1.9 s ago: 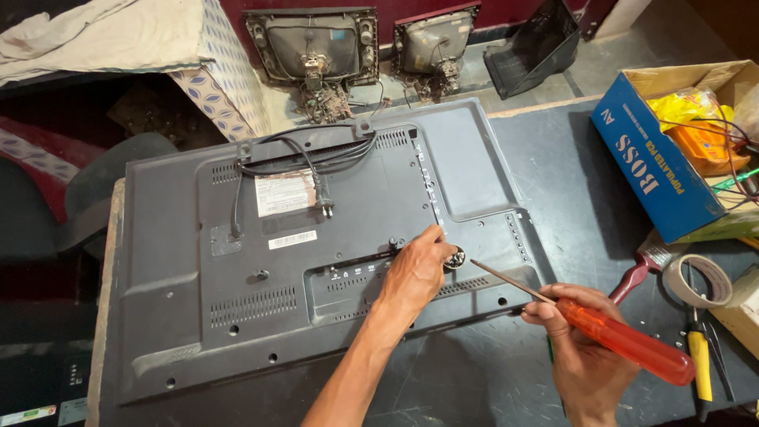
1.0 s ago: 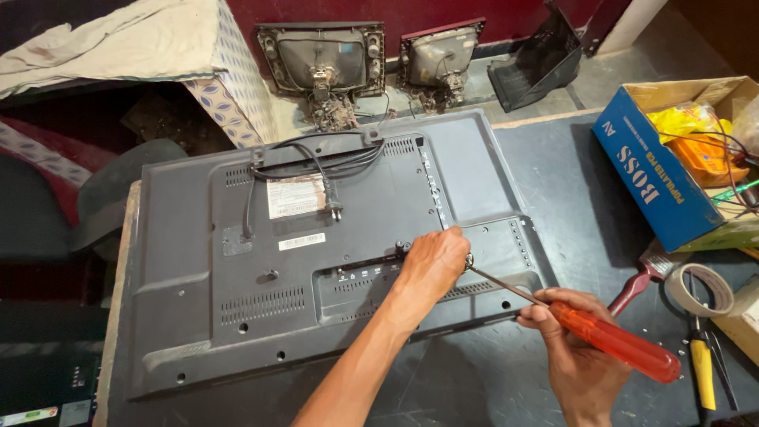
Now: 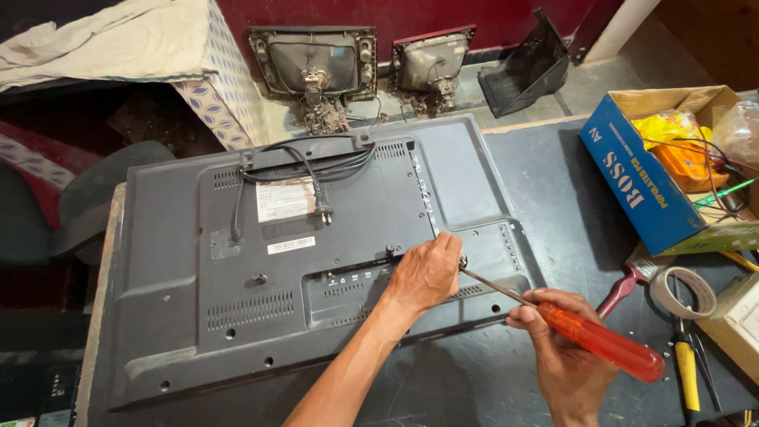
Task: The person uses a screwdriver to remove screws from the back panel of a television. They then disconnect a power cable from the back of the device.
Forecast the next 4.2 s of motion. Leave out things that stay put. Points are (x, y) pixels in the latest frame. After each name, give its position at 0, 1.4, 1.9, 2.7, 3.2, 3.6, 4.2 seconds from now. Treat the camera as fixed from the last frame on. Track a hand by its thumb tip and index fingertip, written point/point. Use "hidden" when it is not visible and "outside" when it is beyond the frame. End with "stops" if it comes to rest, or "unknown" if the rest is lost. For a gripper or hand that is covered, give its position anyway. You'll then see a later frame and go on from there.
red-handled screwdriver: (565, 321) (582, 274) (551, 270) (481, 230) (440, 249) (425, 268) (425, 283)
left hand: (455, 258)/(452, 252) (410, 276)/(413, 270) (405, 274)/(410, 271) (413, 297)/(412, 270) (380, 311)/(409, 280) (376, 313)/(410, 288) (376, 315)/(411, 290)
right hand: (527, 306)/(535, 293) (556, 263)/(650, 238) (524, 264)/(643, 223) (452, 245)/(546, 171) (423, 262)/(469, 194) (409, 278)/(446, 221) (415, 287)/(445, 238)

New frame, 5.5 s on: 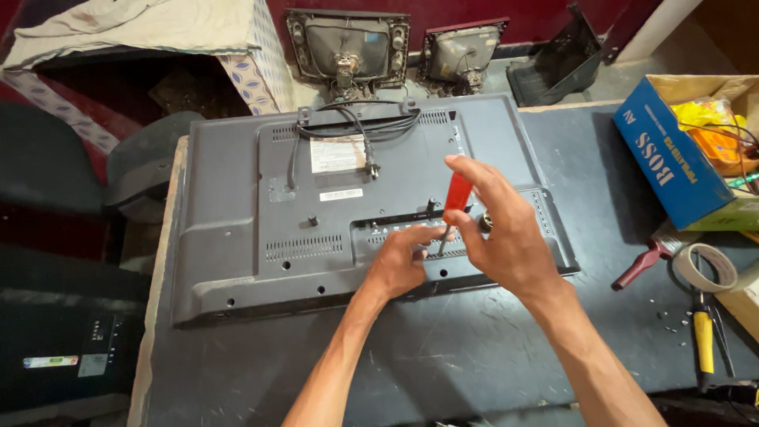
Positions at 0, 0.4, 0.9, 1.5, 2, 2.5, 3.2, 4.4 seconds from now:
left hand: (414, 256)/(448, 229) (417, 257)/(450, 230) (416, 257)/(447, 229) (417, 257)/(449, 224) (416, 257)/(446, 230) (415, 257)/(449, 222) (417, 256)/(443, 199) (445, 245)/(450, 228)
right hand: (444, 214)/(454, 160) (440, 211)/(451, 158) (441, 217)/(457, 160) (446, 217)/(456, 162) (446, 219)/(458, 162) (449, 220)/(466, 169) (452, 216)/(463, 164) (437, 217)/(452, 166)

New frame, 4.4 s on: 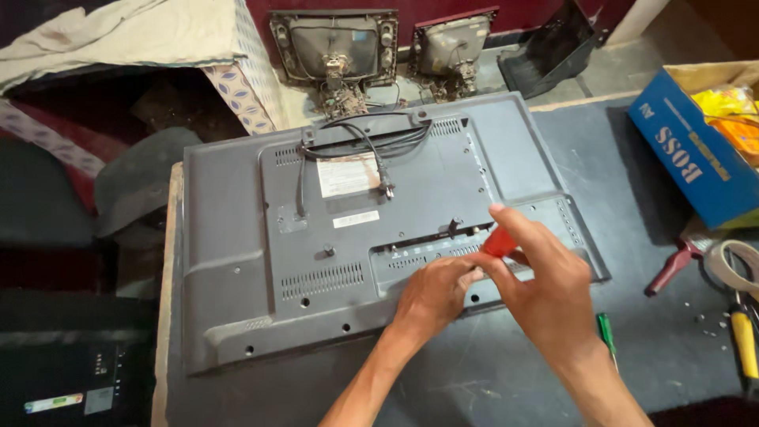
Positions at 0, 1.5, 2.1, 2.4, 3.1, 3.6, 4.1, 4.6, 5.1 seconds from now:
red-handled screwdriver: (493, 248) (505, 254) (510, 259) (512, 254) (509, 251) (505, 243) (481, 265) (492, 262) (518, 252)
left hand: (474, 276)/(479, 257) (466, 282)/(473, 268) (435, 268)/(452, 229) (427, 263)/(421, 211) (434, 273)/(447, 227) (439, 278)/(459, 227) (455, 281)/(461, 274) (457, 281)/(461, 277) (477, 282)/(480, 262)
right hand: (475, 256)/(492, 203) (488, 264)/(506, 211) (499, 265)/(517, 213) (496, 263)/(516, 209) (500, 257)/(510, 203) (489, 257)/(502, 198) (473, 275)/(469, 235) (482, 270)/(487, 225) (507, 263)/(517, 209)

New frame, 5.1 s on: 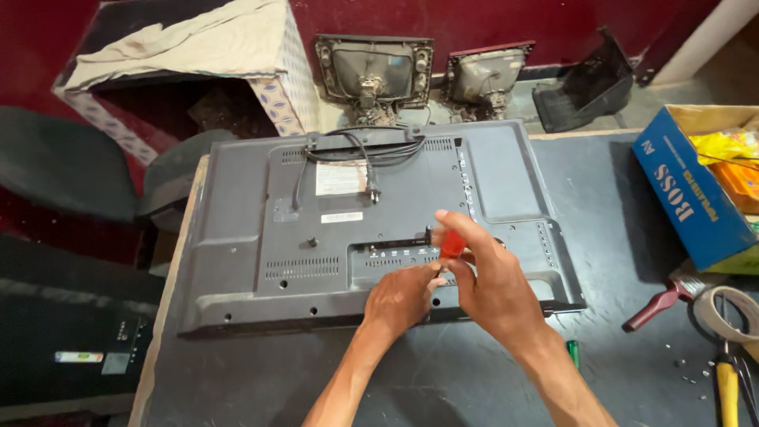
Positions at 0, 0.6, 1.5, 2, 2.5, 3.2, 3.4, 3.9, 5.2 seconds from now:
red-handled screwdriver: (449, 248) (508, 228) (657, 211) (673, 200) (678, 195) (667, 187) (666, 187) (640, 189) (746, 198)
small round metal screw holder: (485, 247) (485, 247) (497, 239) (499, 230) (498, 230) (493, 229) (492, 228) (507, 225) (569, 210)
left hand: (439, 283)/(445, 265) (375, 252)/(352, 216) (494, 251)/(499, 220) (475, 238)/(472, 201) (505, 242)/(501, 218) (499, 238)/(500, 226) (499, 238)/(500, 226) (511, 235)/(512, 214) (563, 217)/(565, 204)
right hand: (443, 259)/(446, 208) (495, 229)/(543, 184) (630, 216)/(742, 193) (644, 207)/outside (642, 206)/(754, 183) (630, 203)/(732, 176) (629, 204)/(731, 177) (593, 215)/(694, 176) (729, 209)/(758, 200)

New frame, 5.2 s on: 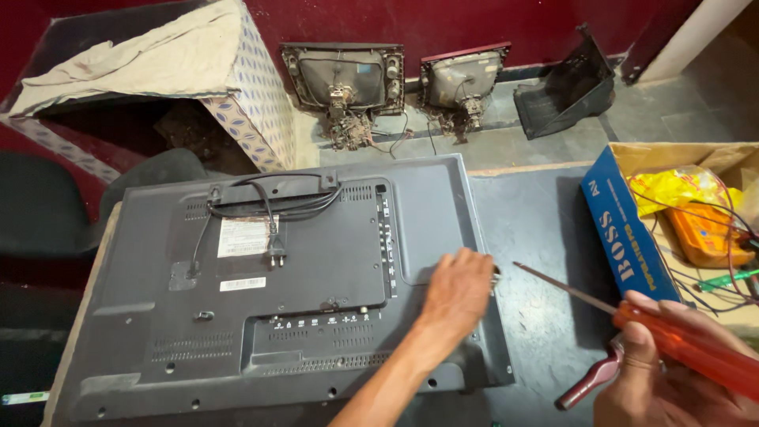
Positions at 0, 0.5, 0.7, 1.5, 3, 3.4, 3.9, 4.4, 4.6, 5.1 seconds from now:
red-handled screwdriver: (646, 326) (595, 293) (583, 295) (434, 340) (320, 239) (501, 252) (454, 312) stops
small round metal screw holder: (493, 276) (507, 268) stops
left hand: (487, 285)/(489, 269) (518, 283)/(528, 250) (476, 335)/(483, 315) (340, 400)/(321, 370) (283, 239)/(276, 214) (292, 240)/(273, 204) (295, 237)/(272, 200) (282, 228)/(274, 196) (278, 227)/(260, 194) (262, 228)/(261, 217)
right hand: (637, 324)/(669, 318) (601, 282)/(641, 279) (591, 276)/(654, 267) (465, 313)/(524, 282) (378, 250)/(365, 212) (511, 257)/(515, 247) (358, 242)/(356, 216) (287, 244)/(277, 220) (291, 223)/(274, 208) (294, 210)/(279, 205)

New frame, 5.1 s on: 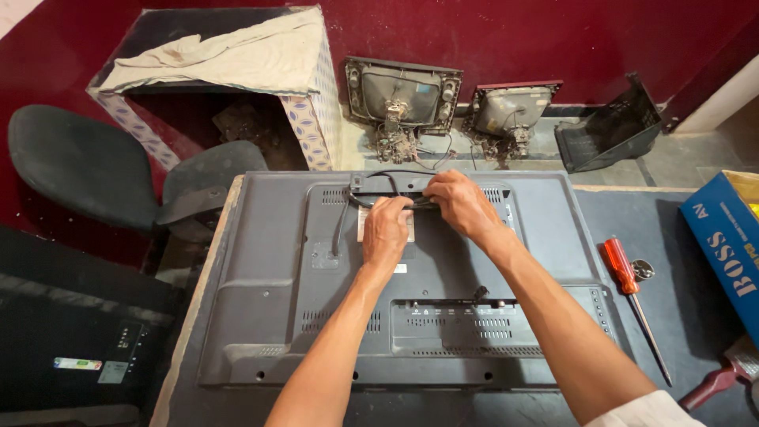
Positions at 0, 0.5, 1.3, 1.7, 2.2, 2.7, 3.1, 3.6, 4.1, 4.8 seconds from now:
left hand: (408, 212)/(410, 201) (413, 207)/(413, 194) (413, 212)/(408, 200) (407, 224)/(384, 184) (398, 215)/(410, 204) (396, 207)/(407, 197) (411, 216)/(407, 199) (414, 207)/(405, 202) (402, 214)/(401, 194) (415, 211)/(411, 196)
right hand: (441, 199)/(427, 193) (440, 194)/(433, 190) (425, 233)/(423, 205) (415, 230)/(422, 217) (431, 241)/(415, 214) (438, 246)/(413, 223) (448, 226)/(427, 209) (432, 216)/(418, 179) (444, 215)/(439, 199) (464, 207)/(471, 197)

